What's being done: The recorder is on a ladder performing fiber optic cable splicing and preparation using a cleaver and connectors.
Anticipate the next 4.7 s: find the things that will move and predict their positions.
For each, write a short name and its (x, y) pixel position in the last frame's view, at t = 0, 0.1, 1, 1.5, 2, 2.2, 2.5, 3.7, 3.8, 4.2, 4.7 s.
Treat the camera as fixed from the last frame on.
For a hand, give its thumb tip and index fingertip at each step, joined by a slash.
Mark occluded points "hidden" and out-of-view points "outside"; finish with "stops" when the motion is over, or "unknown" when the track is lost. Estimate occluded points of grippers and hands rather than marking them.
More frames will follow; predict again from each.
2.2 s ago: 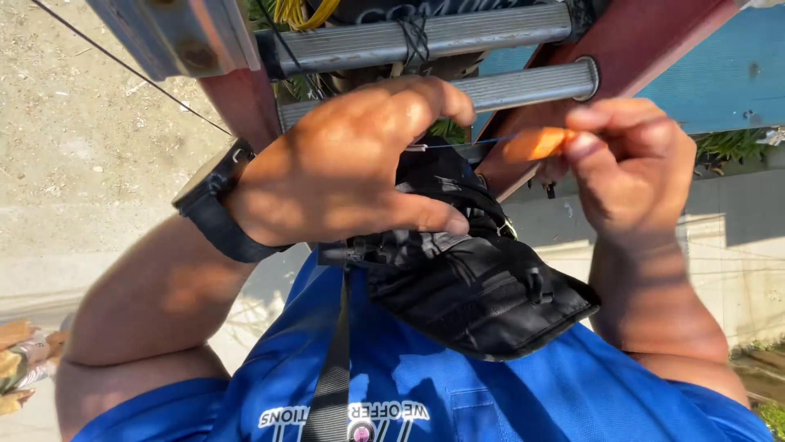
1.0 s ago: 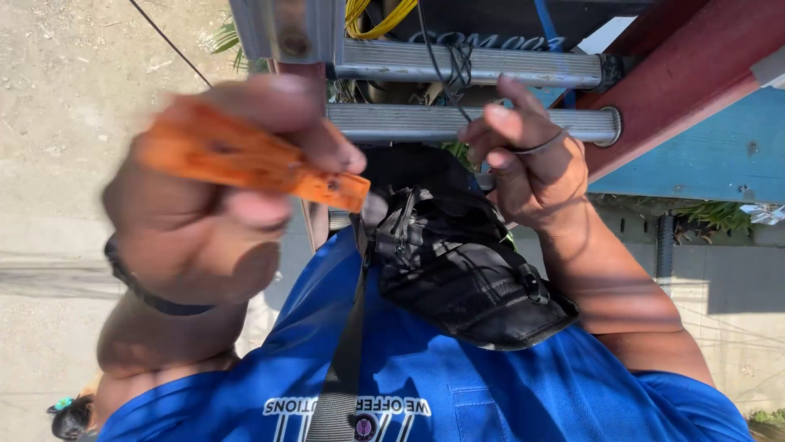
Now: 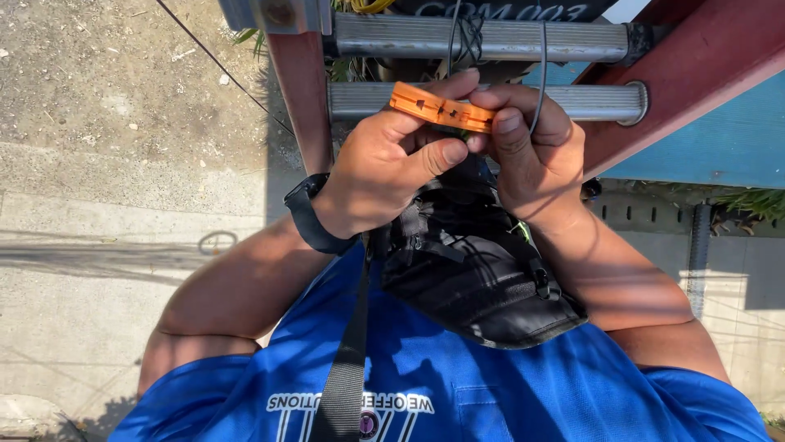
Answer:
orange fiber stripping tool: (443, 109) (430, 108) (421, 90) (419, 84) (428, 74) (429, 71) (416, 78) (440, 108) (442, 111) (448, 122) (449, 124)
black fiber optic cable: (538, 108) (523, 110) (509, 147) (479, 167) (510, 169) (502, 172) (480, 166) (467, 157) stops
left hand: (455, 147)/(462, 86) (449, 139)/(463, 99) (420, 124)/(443, 71) (420, 115)/(433, 53) (410, 107)/(440, 78) (399, 102)/(435, 71) (389, 81)/(431, 58) (420, 115)/(445, 99) (423, 118)/(447, 105) (429, 128)/(452, 118) (435, 135)/(453, 121)
right hand: (503, 120)/(483, 109) (491, 125)/(471, 109) (507, 165)/(492, 148) (485, 185)/(469, 180) (510, 185)/(488, 179) (503, 183)/(483, 179) (483, 183)/(468, 180) (469, 173)/(461, 174) (468, 173)/(460, 176) (466, 173)/(462, 177) (467, 170)/(470, 174)

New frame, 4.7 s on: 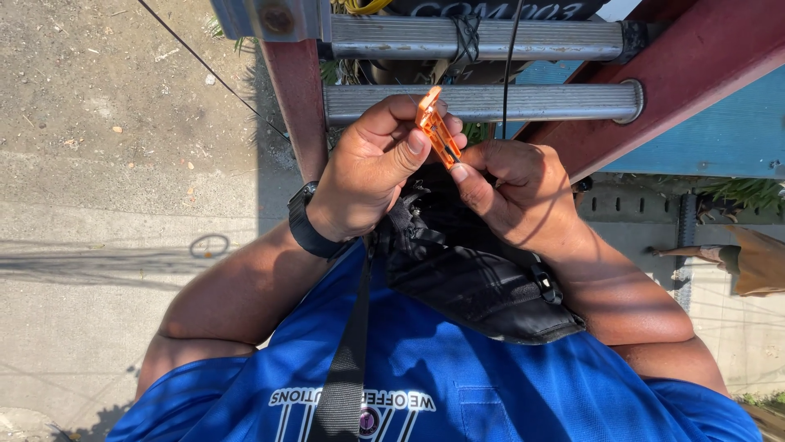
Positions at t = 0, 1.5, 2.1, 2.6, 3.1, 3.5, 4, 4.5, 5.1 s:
orange fiber stripping tool: (435, 126) (418, 122) (365, 85) (391, 134) (323, 120) (377, 148) (352, 137) (425, 124) (450, 135)
black fiber optic cable: (453, 155) (448, 155) (484, 181) (469, 179) (470, 186) (471, 184) (470, 187) (480, 123) (493, 101)
left hand: (421, 138)/(440, 123) (432, 133)/(437, 100) (406, 101)/(405, 77) (442, 166)/(412, 124) (410, 135)/(353, 118) (445, 175)/(395, 140) (429, 159)/(376, 130) (412, 116)/(435, 110) (450, 159)/(459, 116)
right hand: (455, 171)/(460, 175) (448, 170)/(462, 176) (481, 195)/(494, 200) (468, 195)/(476, 195) (468, 197)/(477, 198) (469, 197)/(478, 197) (468, 199)/(475, 199) (481, 141)/(483, 119) (489, 140)/(494, 127)

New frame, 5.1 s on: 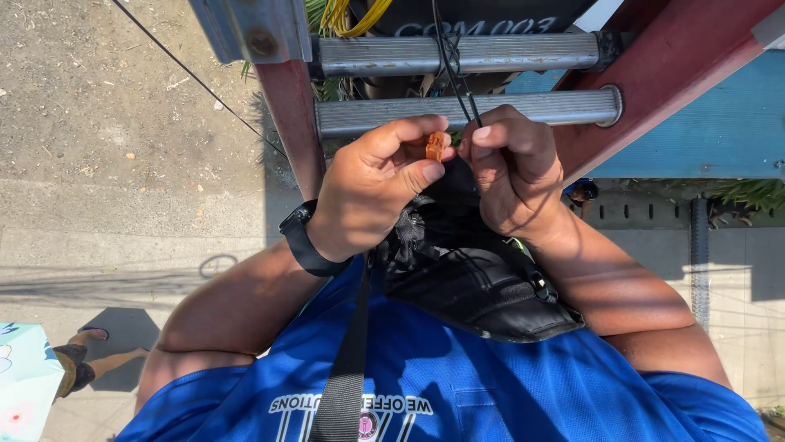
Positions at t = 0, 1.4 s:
orange fiber stripping tool: (437, 146) (524, 173)
black fiber optic cable: (473, 113) (583, 110)
left hand: (437, 169)/(445, 128) (490, 196)/(485, 134)
right hand: (473, 149)/(475, 137) (557, 207)/(534, 151)

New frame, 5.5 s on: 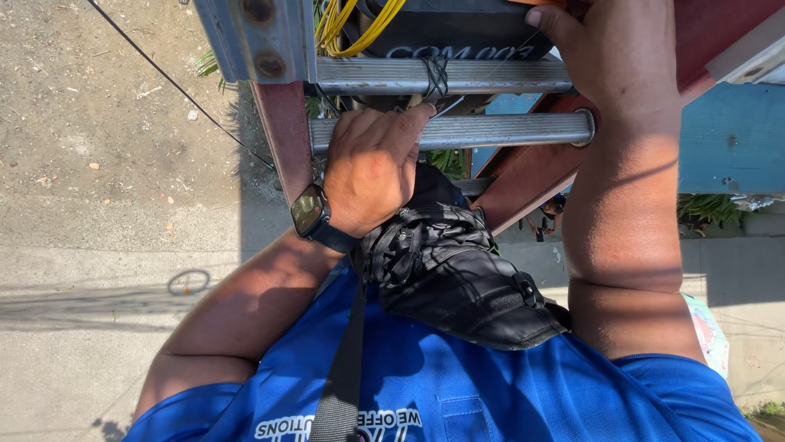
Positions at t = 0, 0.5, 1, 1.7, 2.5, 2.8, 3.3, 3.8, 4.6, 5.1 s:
orange fiber stripping tool: (537, 2) hidden hidden (554, 27) hidden hidden hidden hidden hidden hidden
black fiber optic cable: (449, 107) (447, 105) (431, 91) (449, 201) (423, 257) (429, 274) (439, 294) (438, 305) (419, 263) (418, 250)
green and white fiber connector: hidden hidden hidden (461, 166) (425, 235) (421, 263) (430, 280) (434, 298) (439, 244) (434, 238)
left hand: (413, 138)/(429, 108) (414, 135)/(427, 105) (413, 128)/(419, 95) (455, 183)/(452, 166) (423, 264)/(405, 265) (420, 278)/(397, 280) (425, 294)/(405, 288) (428, 302)/(407, 297) (440, 262)/(428, 247) (435, 246)/(418, 244)

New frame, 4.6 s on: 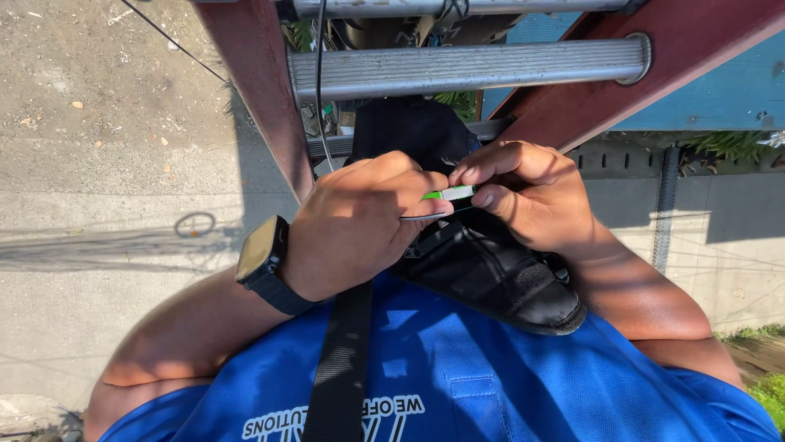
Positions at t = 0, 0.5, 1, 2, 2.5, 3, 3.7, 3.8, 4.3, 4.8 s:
black fiber optic cable: (423, 217) (423, 201) (427, 209) (422, 204) (395, 186) (388, 198) (473, 194) (463, 185) (494, 150) (434, 206)
left hand: (449, 216)/(435, 197) (444, 196)/(423, 194) (432, 203)/(444, 179) (437, 192)/(415, 197) (426, 172)/(425, 112) (422, 190)/(421, 148) (436, 191)/(433, 191) (430, 187)/(428, 191) (477, 145)/(457, 146) (447, 179)/(429, 186)
right hand: (472, 199)/(472, 185) (465, 200)/(470, 186) (473, 188)/(466, 159) (468, 176)/(465, 161) unknown

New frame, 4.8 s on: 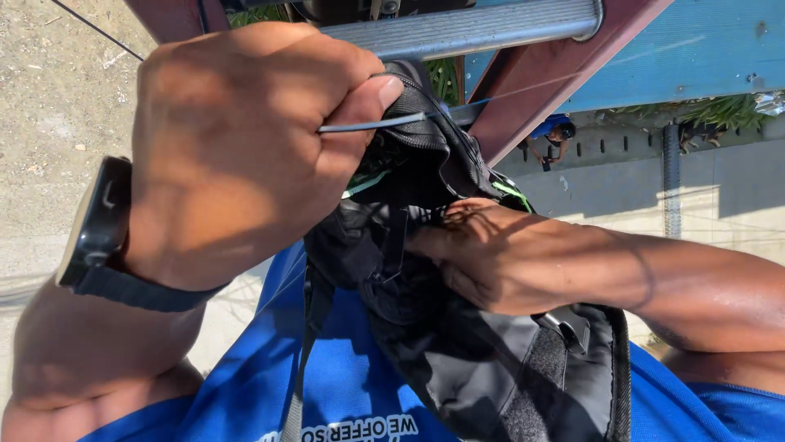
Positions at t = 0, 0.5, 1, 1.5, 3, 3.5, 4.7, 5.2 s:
black fiber optic cable: (373, 124) (417, 178) (407, 209) (419, 175) (423, 166) (419, 149) (378, 112) (383, 107)
left hand: (383, 81)/(363, 96) (428, 121)/(400, 133) (431, 148)/(404, 140) (426, 109)/(401, 126) (412, 110)/(380, 132) (418, 106)/(380, 135) (418, 75)/(430, 33) (406, 72)/(417, 46)
right hand: (442, 263)/(403, 230) (396, 202)/(388, 166) (436, 212)/(443, 191) (419, 188)/(426, 181) (428, 206)/(426, 197) (389, 193)/(384, 177) (452, 74)/(450, 52) (444, 80)/(446, 58)

